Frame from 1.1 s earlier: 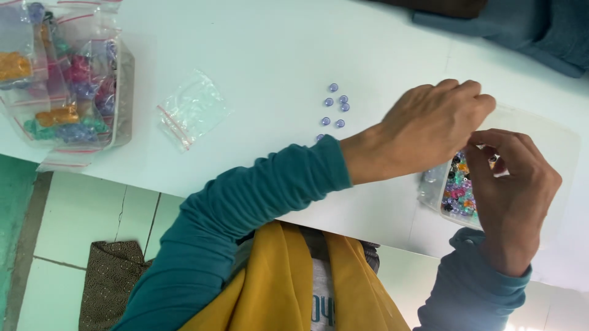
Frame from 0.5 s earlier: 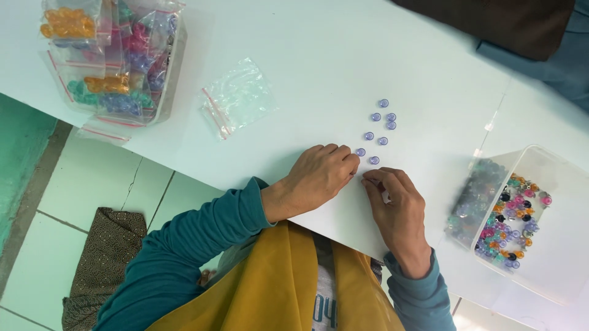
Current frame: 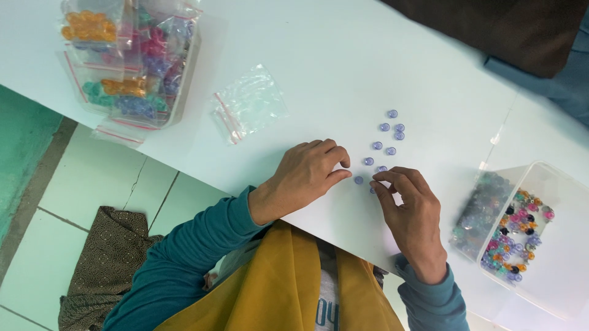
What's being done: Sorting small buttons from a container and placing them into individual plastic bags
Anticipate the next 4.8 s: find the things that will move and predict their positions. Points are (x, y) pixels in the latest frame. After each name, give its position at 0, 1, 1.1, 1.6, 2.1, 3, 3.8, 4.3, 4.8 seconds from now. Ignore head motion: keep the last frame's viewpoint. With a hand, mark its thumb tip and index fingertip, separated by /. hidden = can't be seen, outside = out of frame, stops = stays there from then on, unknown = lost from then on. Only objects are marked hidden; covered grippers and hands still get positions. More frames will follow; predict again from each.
small clear zip bag: hidden (252, 107) (248, 113) (331, 144) (405, 146) (380, 122) stops
small purple button: (399, 135) (399, 135) (399, 135) (399, 135) (399, 135) (399, 135) (413, 126) hidden hidden
left hand: (345, 172)/(343, 165) (232, 150)/(229, 142) (226, 146)/(220, 135) (327, 153)/(325, 150) (395, 143)/(391, 143) (384, 153)/(400, 111) (384, 150)/(396, 105) stops
right hand: (377, 184)/(377, 179) (260, 133)/(263, 131) (261, 132)/(262, 132) (359, 163)/(357, 155) (391, 163)/(407, 155) (432, 143)/(433, 134) (409, 132)/(415, 122) (416, 126)/(422, 112) (394, 135)/(391, 127)

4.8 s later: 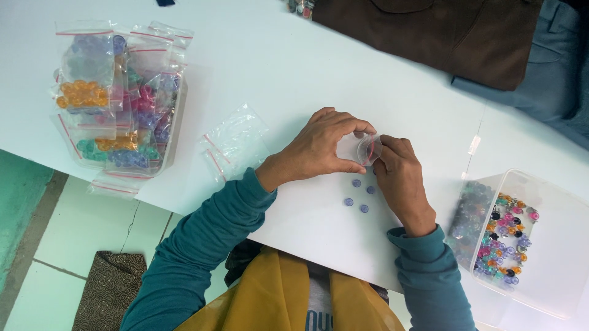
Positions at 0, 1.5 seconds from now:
right hand: (375, 156)/(371, 149) (366, 173)/(370, 169)

